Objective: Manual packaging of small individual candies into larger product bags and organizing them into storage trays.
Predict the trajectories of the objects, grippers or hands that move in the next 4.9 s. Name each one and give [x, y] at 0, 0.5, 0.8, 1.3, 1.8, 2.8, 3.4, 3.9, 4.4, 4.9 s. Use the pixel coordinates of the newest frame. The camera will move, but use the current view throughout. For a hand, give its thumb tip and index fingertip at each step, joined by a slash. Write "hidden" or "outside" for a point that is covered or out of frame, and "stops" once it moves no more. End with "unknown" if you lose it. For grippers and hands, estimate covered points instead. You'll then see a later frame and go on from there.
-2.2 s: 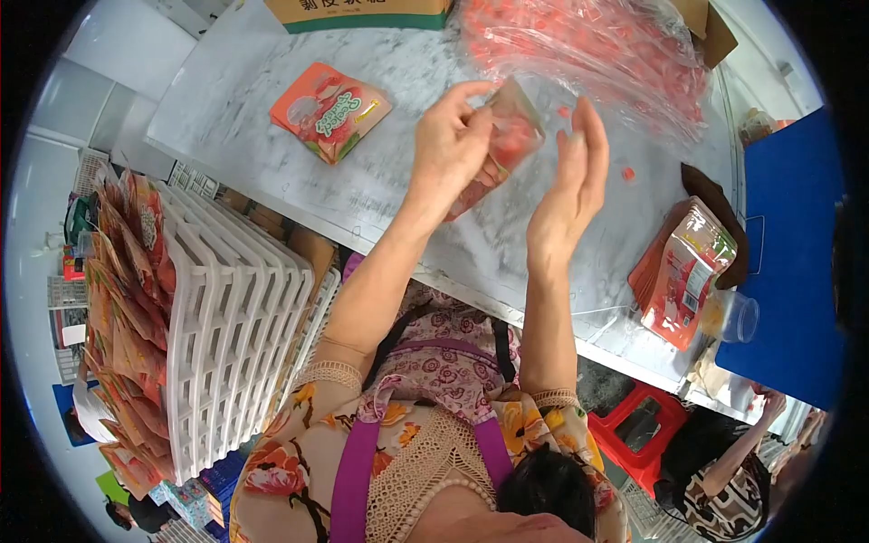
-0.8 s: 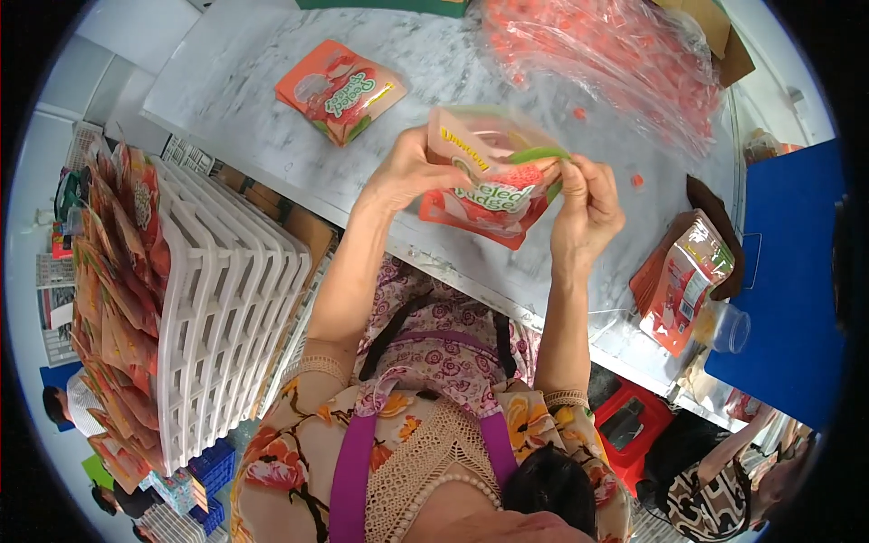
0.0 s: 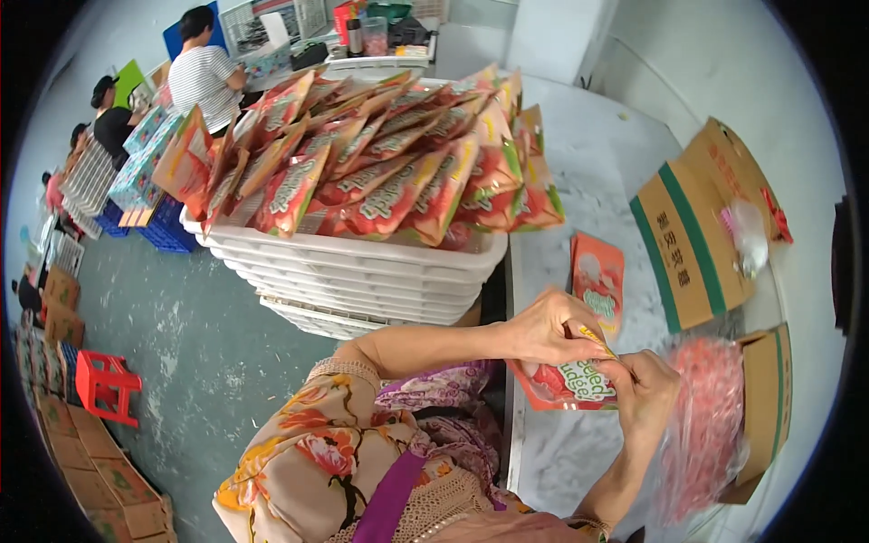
red Peeled Fudge candy pouch: [570, 376] [601, 106] [551, 31] [426, 94] hidden hidden hidden hidden hidden hidden
left hand: [596, 355]/[600, 344] outside [433, 97]/[422, 79] [400, 60]/[390, 65] [601, 191]/[611, 183] [569, 321]/[595, 309] [644, 509]/[651, 503] outside/[634, 535] [632, 523]/[648, 506] [589, 428]/[607, 431]
right hand: [599, 367]/[621, 365] [677, 95]/[677, 87] [591, 15]/[592, 19] [435, 66]/[436, 74] [657, 321]/[658, 317] [663, 462]/[668, 465] [628, 476]/[632, 469] [616, 474]/[629, 469] [607, 482]/[618, 473] [573, 448]/[595, 442]

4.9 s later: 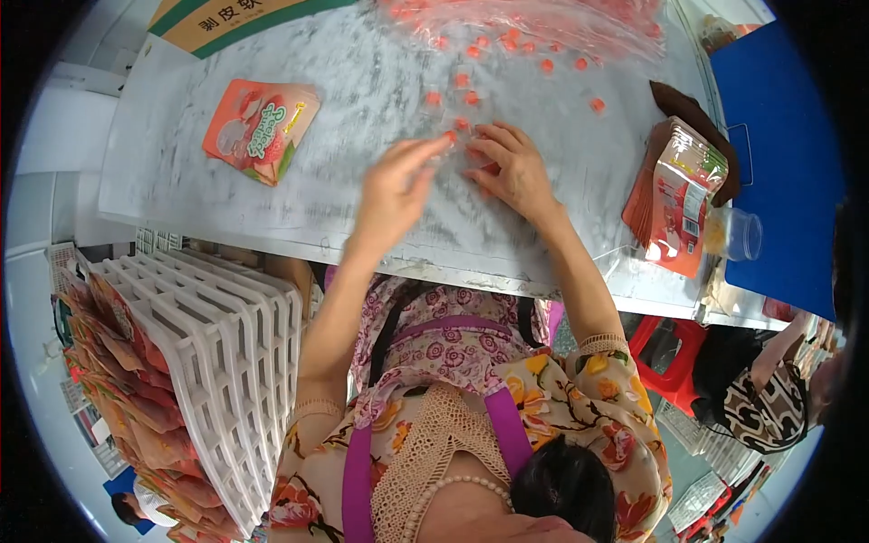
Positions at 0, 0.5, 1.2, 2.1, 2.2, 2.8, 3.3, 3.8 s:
handful of wrapped red candies: [485, 166] [538, 208] [538, 208] [538, 208] [538, 208] [536, 210] [535, 213] [544, 209]
handful of wrapped red candies: [459, 99] [451, 127] [452, 130] [455, 170] [455, 170] [464, 177] [471, 183] [466, 187]
left hand: [428, 172]/[440, 141] [442, 97]/[462, 80] [446, 114]/[472, 105] [421, 131]/[431, 107] [439, 145]/[448, 120] [451, 173]/[460, 142] [446, 182]/[457, 156] [491, 70]/[499, 46]
right hand: [477, 173]/[476, 141] [557, 184]/[556, 160] [599, 193]/[594, 183] [600, 195]/[596, 185] [601, 194]/[597, 184] [521, 216]/[521, 186] [536, 215]/[533, 183] [548, 87]/[547, 64]

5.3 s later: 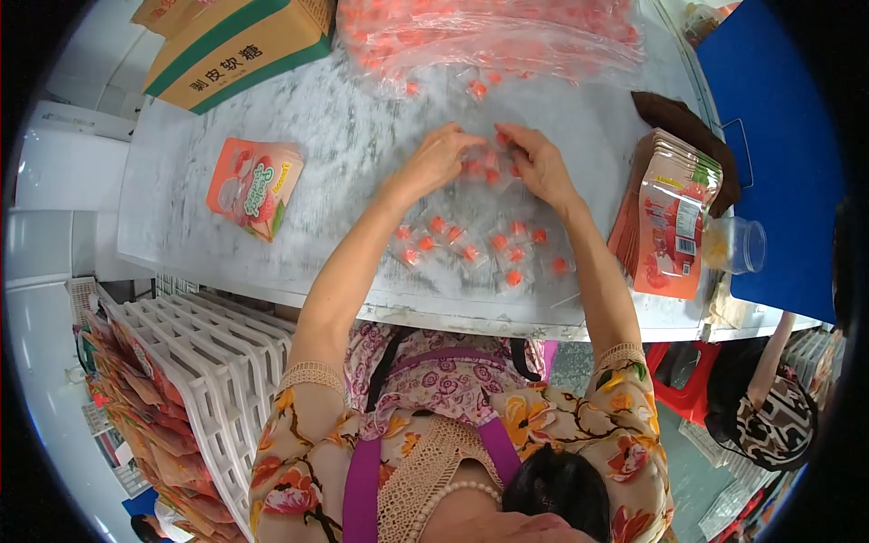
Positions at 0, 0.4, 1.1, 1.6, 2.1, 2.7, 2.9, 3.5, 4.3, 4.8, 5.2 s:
red Peeled Fudge candy pouch: [254, 186] [254, 186] [251, 187] [270, 207] [311, 204] [304, 216] [325, 212] [344, 204] [357, 198] [358, 202] [395, 195]
handful of wrapped red candies: [433, 242] [433, 242] [433, 242] [433, 242] [433, 242] [417, 239] [419, 246] [399, 207] hidden hidden [401, 190]
left hand: [455, 157]/[483, 142] [291, 202]/[281, 179] [282, 218]/[277, 208] [310, 226]/[303, 227] [287, 222]/[292, 207] [293, 222]/[298, 210] [322, 222]/[326, 208] [366, 198]/[372, 186] [392, 194]/[393, 182] [401, 191]/[404, 177] [376, 174]/[383, 165]
right hand: [521, 153]/[500, 128] [547, 198]/[534, 177] [359, 248]/[339, 238] [337, 228]/[315, 215] [374, 274]/[356, 261] [407, 249]/[408, 212] [421, 243]/[410, 223] [398, 190]/[404, 177] [409, 204]/[397, 171] [418, 182]/[409, 142] [433, 145]/[438, 106]

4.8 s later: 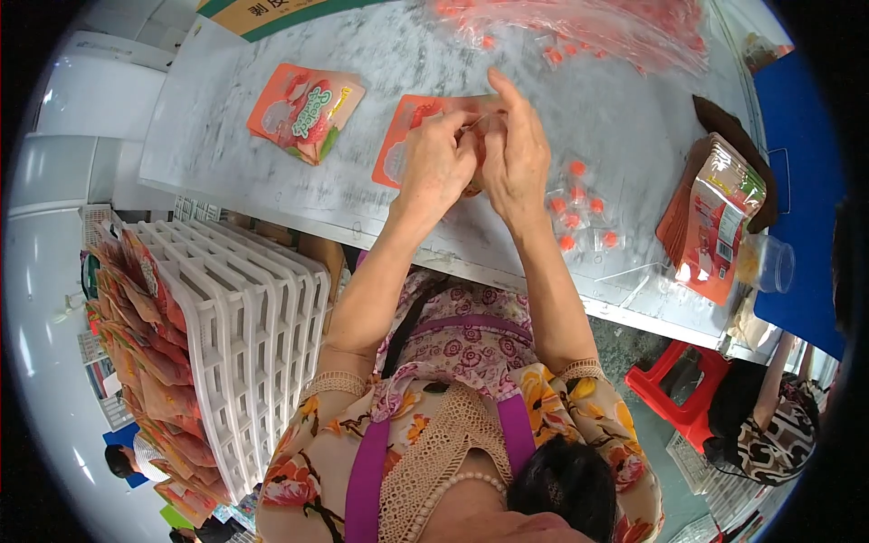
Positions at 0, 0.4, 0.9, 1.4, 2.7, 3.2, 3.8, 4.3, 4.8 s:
red Peeled Fudge candy pouch: [428, 132] [470, 132] [435, 98] [438, 102] [520, 131] [524, 128] [486, 109] [484, 113] [515, 150]
handful of wrapped red candies: [578, 210] [578, 210] [578, 210] [578, 210] [617, 127] [545, 124] hidden hidden hidden
handful of wrapped red candies: hidden [480, 125] [452, 84] hidden hidden hidden hidden hidden hidden
left hand: [472, 131]/[476, 120] [453, 107]/[459, 103] [416, 67]/[428, 55] [426, 64]/[433, 50] [512, 104]/[517, 92] [509, 96]/[520, 89] [470, 64]/[485, 59] [460, 54]/[473, 36] [501, 112]/[508, 75]
right hand: [496, 123]/[495, 82] [524, 86]/[527, 57] [431, 210]/[443, 164] [447, 184]/[449, 165] [657, 88]/[636, 83] [578, 88]/[582, 69] [579, 119]/[594, 87] [616, 237]/[617, 211] [612, 142]/[596, 121]

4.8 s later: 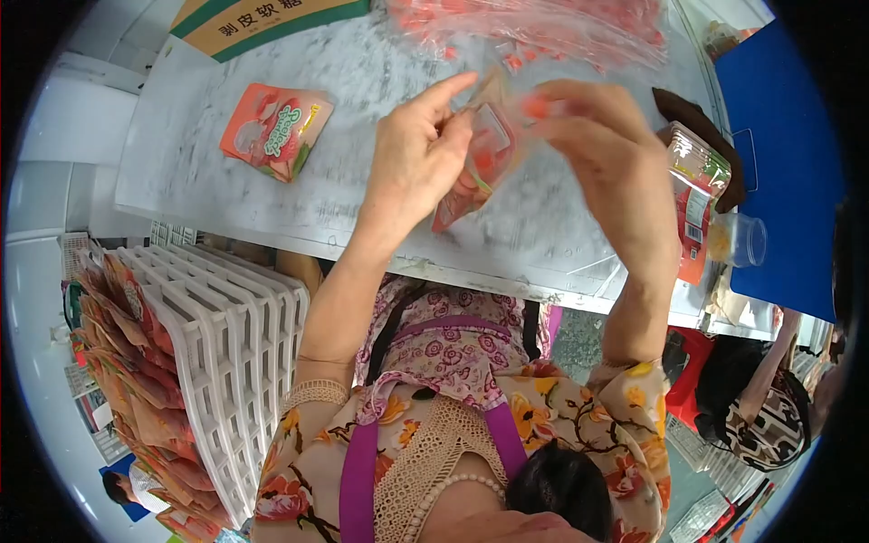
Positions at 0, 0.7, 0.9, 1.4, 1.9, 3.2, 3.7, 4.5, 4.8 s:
red Peeled Fudge candy pouch: [479, 153] [469, 134] [453, 128] [446, 136] [434, 177] [441, 199] [456, 209] [303, 262] [152, 260]
left hand: [464, 118]/[469, 83] [445, 101]/[446, 72] [400, 91]/[405, 73] [395, 129]/[398, 133] [392, 154]/[393, 136] [428, 179]/[433, 165] [448, 186]/[446, 173] [272, 233]/[270, 221] [105, 233]/[109, 220]
right hand: [571, 138]/[554, 119] [477, 184]/[516, 118] [493, 170]/[500, 145] [507, 135]/[512, 138] [510, 146]/[510, 143] [456, 175]/[474, 157] [473, 178]/[481, 159] [295, 211]/[303, 168] [109, 210]/[120, 141]

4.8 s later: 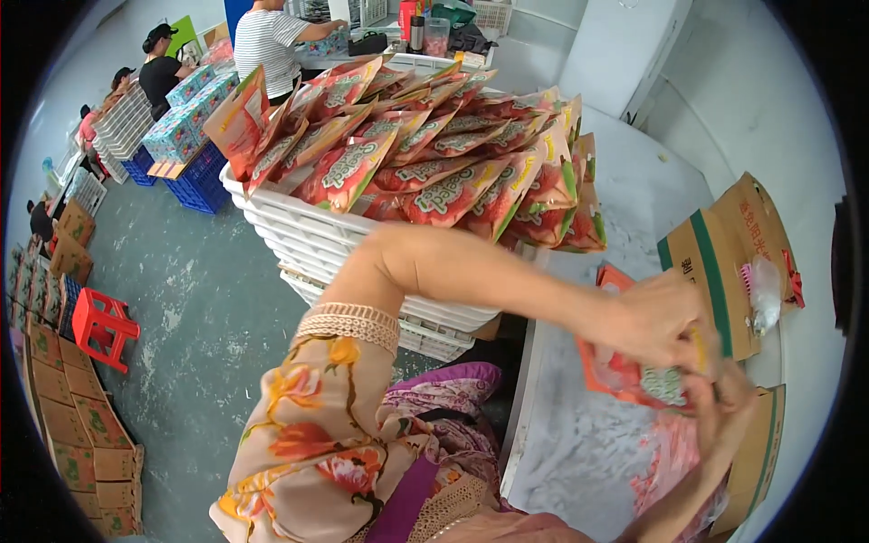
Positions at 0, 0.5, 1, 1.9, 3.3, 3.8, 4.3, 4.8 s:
red Peeled Fudge candy pouch: [644, 356] [644, 95] [635, 87] [544, 72] hidden hidden hidden hidden
handful of wrapped red candies: hidden hidden hidden hidden [628, 484] [578, 490] [570, 495] [549, 498]
left hand: [682, 357]/[682, 349] [700, 44]/[697, 38] [645, 39]/[644, 40] [497, 53]/[504, 59] [616, 401]/[622, 405] [600, 439]/[609, 446] [558, 492]/[588, 491] [554, 486]/[575, 491]
right hand: [690, 374]/[705, 369] [720, 90]/[720, 95] [675, 65]/[682, 75] [569, 54]/[566, 63] [638, 495]/[645, 499] [585, 537]/[591, 531] [568, 517]/[582, 511] [552, 530]/[569, 521]

